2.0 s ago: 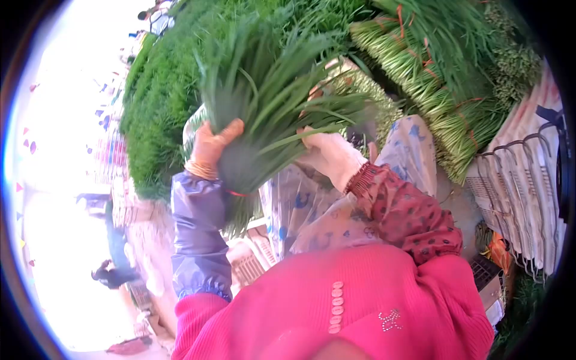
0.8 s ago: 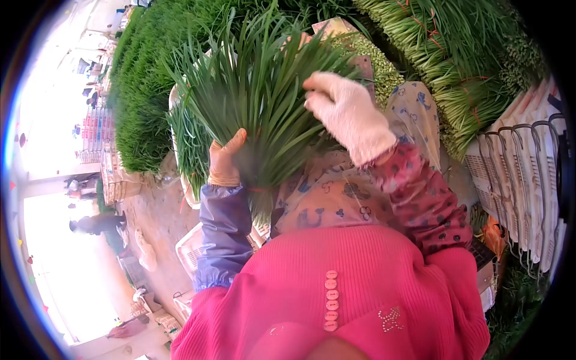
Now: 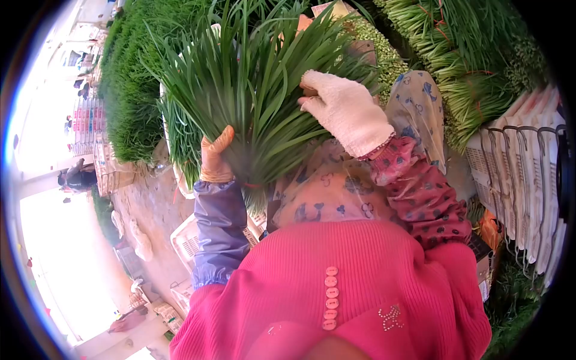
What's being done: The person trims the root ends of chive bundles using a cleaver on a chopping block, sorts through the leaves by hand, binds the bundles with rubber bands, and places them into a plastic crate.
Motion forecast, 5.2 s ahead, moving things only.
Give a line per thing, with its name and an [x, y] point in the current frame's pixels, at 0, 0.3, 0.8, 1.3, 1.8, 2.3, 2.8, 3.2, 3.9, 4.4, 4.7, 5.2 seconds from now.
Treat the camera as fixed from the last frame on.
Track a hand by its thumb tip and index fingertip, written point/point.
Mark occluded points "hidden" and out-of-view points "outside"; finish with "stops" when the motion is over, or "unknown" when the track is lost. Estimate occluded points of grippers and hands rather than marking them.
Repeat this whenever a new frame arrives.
chive bundle tied with red band: [255, 108] [252, 105] [318, 135] [332, 134] [322, 129] [320, 126] [305, 129] [307, 138] [286, 156] [305, 157] [287, 119] [287, 127]
left hand: [231, 130]/[230, 111] [228, 128]/[227, 111] [298, 184]/[299, 135] [318, 130]/[307, 86] [303, 111]/[296, 104] [300, 115]/[292, 106] [289, 107]/[288, 95] [285, 103]/[282, 92] [243, 120]/[223, 96] [268, 228]/[247, 178] [230, 194]/[210, 164] [278, 186]/[249, 130]
right hand: [305, 99]/[309, 87] [299, 95]/[305, 83] [328, 141]/[315, 116] [380, 88]/[380, 60] [391, 113]/[389, 107] [358, 137]/[360, 128] [319, 147]/[316, 108] [344, 121]/[354, 105] [333, 158]/[334, 138] [337, 153]/[321, 130] [314, 129]/[301, 112] [336, 147]/[325, 123]

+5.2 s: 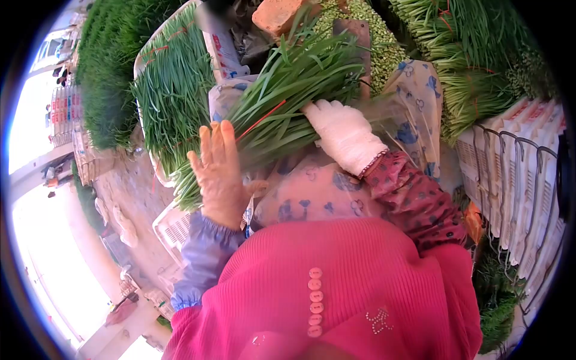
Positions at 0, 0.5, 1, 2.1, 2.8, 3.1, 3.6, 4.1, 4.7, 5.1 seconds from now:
chive bundle tied with red band: [268, 117] [280, 123] [287, 138] [253, 155] [146, 57] [133, 36] [247, 51] [254, 41] [245, 42] [246, 45]
cleaver with wooden handle: [353, 45] [353, 45] [353, 45] [353, 45] [353, 45] [343, 49] [365, 67] [392, 20] [365, 23] [354, 28]
left hand: [258, 181]/[224, 123] [261, 168]/[232, 133] [247, 168]/[256, 150] [248, 194]/[243, 178] [96, 70]/[108, 48] unknown
right hand: [323, 139]/[311, 112] [410, 84]/[417, 55] [333, 159]/[332, 143] [292, 166]/[264, 122] [310, 89]/[312, 41] [344, 82]/[355, 67] [355, 80]/[360, 72] [393, 62]/[405, 58] [374, 73]/[383, 55] [359, 77]/[371, 65]

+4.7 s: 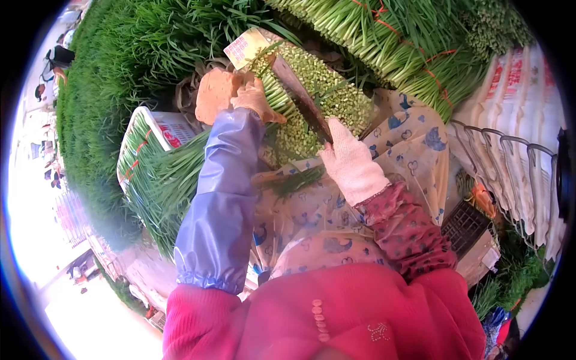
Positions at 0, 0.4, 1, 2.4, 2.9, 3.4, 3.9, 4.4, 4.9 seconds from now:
chive bundle tied with red band: [200, 151] [202, 152] [206, 146] [170, 162] [146, 234] [165, 223] [204, 243] [239, 275] [177, 208]
cleaver with wooden handle: [297, 94] [290, 99] [274, 78] hidden [305, 120] stops
left hand: [278, 119]/[254, 80] [280, 120]/[260, 85] [279, 115]/[263, 92] [224, 150]/[140, 119] [181, 176]/[157, 152] [201, 197]/[205, 177] [216, 232]/[211, 234] [247, 252]/[184, 281] [181, 266]/[131, 201]
right hand: [327, 148]/[329, 120] [315, 151]/[322, 131] [301, 111]/[305, 107] [266, 179]/[277, 156] [277, 275]/[289, 254] [304, 221]/[324, 211] [322, 219]/[287, 189] [341, 106]/[331, 93] [283, 223]/[261, 154]

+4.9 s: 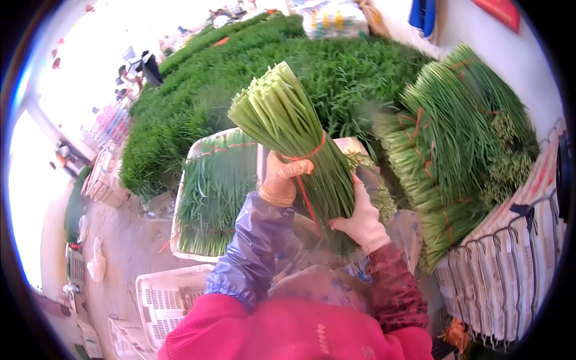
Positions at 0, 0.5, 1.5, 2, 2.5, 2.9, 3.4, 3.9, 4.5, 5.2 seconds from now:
chive bundle tied with red band: [315, 162] [299, 177] [280, 185] [284, 197] [290, 220] [292, 213] [295, 217] [288, 218] [286, 217] [283, 213]
left hand: [309, 173]/[308, 138] [262, 162]/[277, 144] [214, 191]/[217, 171] [224, 206]/[228, 187] [259, 251]/[254, 242] [291, 250]/[290, 206] [289, 250]/[293, 207] [292, 251]/[298, 213] stops
right hand: [338, 219]/[356, 175] [340, 215]/[341, 183] [310, 243]/[314, 216] [309, 249]/[314, 226] [317, 254]/[320, 241] [323, 260]/[321, 245] [324, 264]/[325, 249] [354, 223]/[356, 220] [339, 214]/[338, 214] [320, 217]/[325, 217]

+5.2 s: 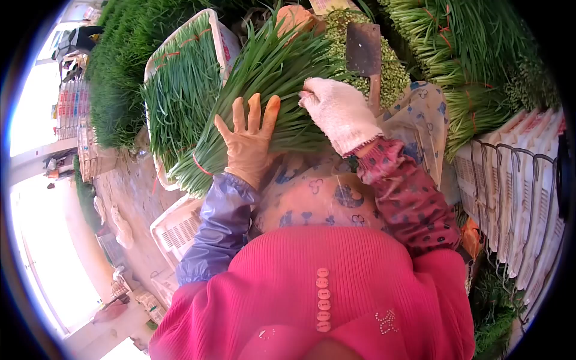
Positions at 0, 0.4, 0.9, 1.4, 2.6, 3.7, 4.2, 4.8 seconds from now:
chive bundle tied with red band: [252, 103] [242, 106] [246, 101] [269, 105] [268, 106] [291, 127] [275, 127] [247, 136]
left hand: [283, 150]/[275, 97] [286, 143]/[276, 98] [275, 157]/[263, 102] [263, 92]/[243, 57] [263, 89]/[254, 73] [296, 117]/[292, 53] [298, 90]/[269, 48] [242, 205]/[242, 189]
right hand: [306, 98]/[314, 95] [291, 102]/[297, 97] [292, 146]/[290, 110] [298, 148]/[298, 119] [289, 116]/[290, 103] [326, 154]/[321, 130] [314, 156]/[306, 118] [309, 152]/[304, 124]

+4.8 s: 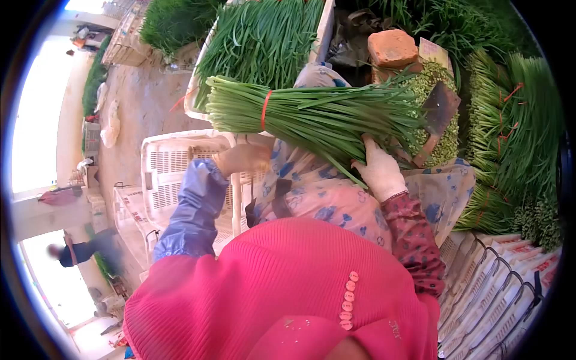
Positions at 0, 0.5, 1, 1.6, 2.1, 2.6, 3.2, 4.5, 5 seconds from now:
chive bundle tied with red band: [311, 115] [320, 120] [329, 115] [344, 125] [335, 119] [332, 112] [326, 113] [323, 116] [316, 116]
left hand: [266, 173]/[271, 158] [251, 96]/[276, 80] [265, 89]/[288, 69] [272, 96]/[298, 67] [275, 98]/[301, 67] [286, 89]/[316, 66] [282, 96]/[312, 70] [279, 104]/[316, 67] [267, 112]/[298, 66]
right hand: [357, 164]/[366, 138] [384, 191]/[392, 177] [346, 136]/[352, 127] [407, 149]/[407, 148] [390, 139]/[391, 131] [341, 196]/[335, 196] [336, 37]/[333, 32] [373, 108]/[371, 97] [347, 126]/[353, 120]

